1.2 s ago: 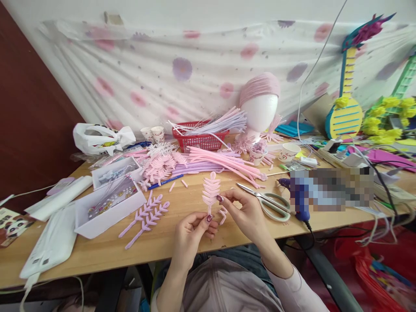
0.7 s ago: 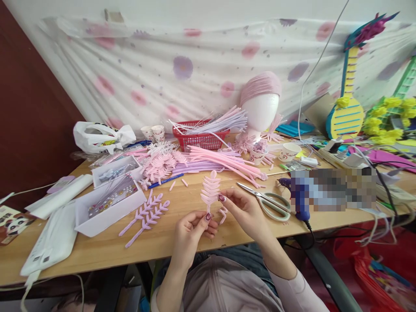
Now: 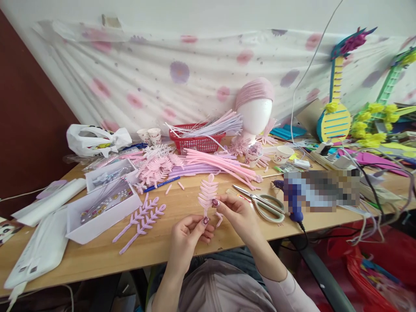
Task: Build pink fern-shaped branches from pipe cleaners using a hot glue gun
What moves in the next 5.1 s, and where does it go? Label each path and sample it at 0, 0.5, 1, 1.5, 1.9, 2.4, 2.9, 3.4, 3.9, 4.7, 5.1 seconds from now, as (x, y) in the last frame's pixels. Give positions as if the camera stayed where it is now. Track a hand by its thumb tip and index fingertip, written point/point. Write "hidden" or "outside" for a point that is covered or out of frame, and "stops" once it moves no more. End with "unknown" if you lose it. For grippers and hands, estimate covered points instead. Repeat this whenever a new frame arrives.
pink pipe cleaner fern branch: (208, 193) (208, 194) (207, 193) (208, 194) (207, 194) (207, 194) (208, 195) (206, 193) (204, 192) (198, 189) (197, 190)
left hand: (210, 218)/(209, 222) (210, 219)/(208, 222) (210, 217)/(208, 222) (209, 218)/(209, 222) (209, 217)/(208, 221) (208, 218)/(208, 218) (209, 220)/(210, 219) (206, 217)/(207, 218) (206, 216)/(204, 219) (208, 219)/(202, 211) (209, 218)/(203, 215)
right hand: (214, 202)/(211, 202) (213, 202)/(211, 206) (214, 202)/(210, 205) (214, 200)/(212, 203) (213, 204)/(211, 205) (213, 204)/(211, 206) (214, 203)/(212, 208) (212, 208)/(209, 207) (215, 215)/(214, 219) (293, 209)/(301, 208) (280, 189)/(281, 193)

